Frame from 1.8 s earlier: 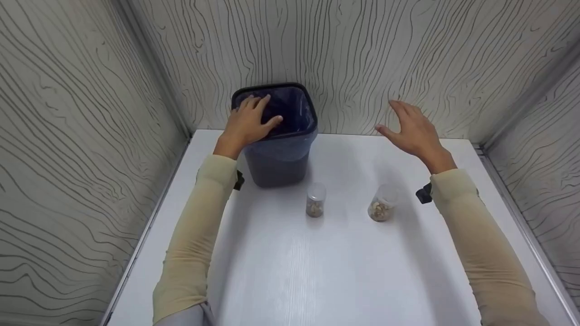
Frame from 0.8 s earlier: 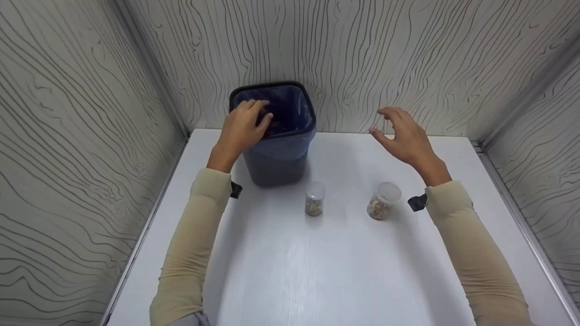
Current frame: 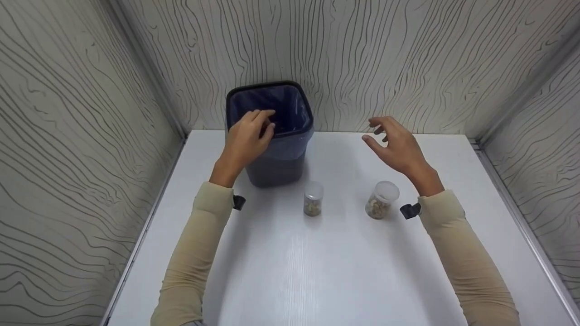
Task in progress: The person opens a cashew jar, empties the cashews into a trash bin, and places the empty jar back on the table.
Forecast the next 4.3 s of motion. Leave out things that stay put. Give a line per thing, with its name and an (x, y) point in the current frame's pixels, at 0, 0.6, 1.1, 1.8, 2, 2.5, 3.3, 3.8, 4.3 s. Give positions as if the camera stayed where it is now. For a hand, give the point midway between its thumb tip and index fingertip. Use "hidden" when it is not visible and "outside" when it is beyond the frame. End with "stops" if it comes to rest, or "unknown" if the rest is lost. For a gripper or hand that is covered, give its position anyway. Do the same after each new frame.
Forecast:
left hand: (281, 127) (289, 135) (295, 140) (300, 149) (301, 152) (306, 160) (315, 171) (323, 178) (325, 185)
right hand: (373, 137) (366, 146) (362, 151) (357, 157) (354, 160) (346, 170) (338, 184) (333, 191) (328, 198)

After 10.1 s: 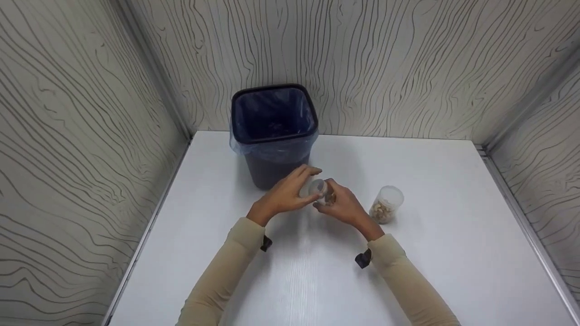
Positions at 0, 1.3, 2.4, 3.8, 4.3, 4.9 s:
left hand: (329, 191) (328, 199) (326, 199) (329, 199) (329, 197) (326, 204)

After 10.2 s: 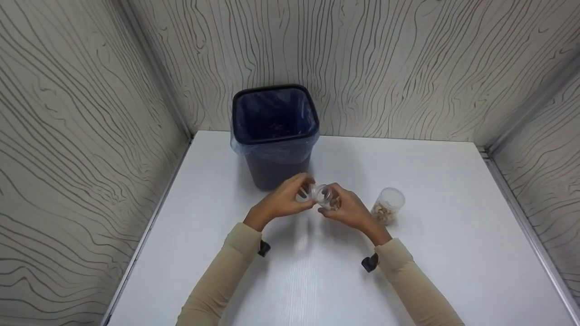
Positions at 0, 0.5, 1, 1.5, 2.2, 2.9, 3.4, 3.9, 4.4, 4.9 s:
small clear cashew jar: (329, 197) (330, 196) (331, 193) (334, 191) (337, 187) (340, 184) (343, 180) (346, 175) (348, 169) (350, 164)
clear round jar lid: (308, 193) (306, 193) (305, 193) (306, 195) (308, 198) (308, 200) (307, 201) (307, 204) (307, 205) (308, 208)
left hand: (323, 201) (323, 200) (321, 201) (321, 204) (321, 205) (320, 208) (317, 209) (318, 211) (318, 212) (320, 216)
right hand: (327, 209) (330, 208) (331, 205) (334, 204) (338, 200) (340, 197) (343, 193) (345, 187) (348, 182) (350, 177)

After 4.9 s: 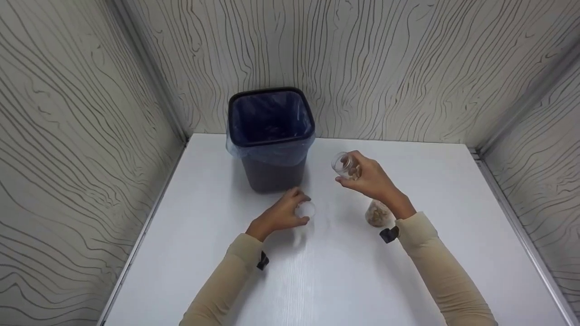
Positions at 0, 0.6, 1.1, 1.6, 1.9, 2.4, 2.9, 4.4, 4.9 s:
small clear cashew jar: (345, 166) (349, 161) (351, 158) (352, 155) (353, 154) (353, 152) (353, 150) (355, 145) (356, 142)
clear round jar lid: (304, 210) (306, 214) (307, 217) (306, 220) (306, 221) stops
left hand: (316, 217) (318, 221) (317, 224) (315, 227) (315, 228) (315, 228) (315, 228) (303, 191) (302, 180)
right hand: (346, 179) (348, 174) (350, 171) (351, 168) (351, 167) (352, 165) (352, 163) (354, 159) (355, 156)

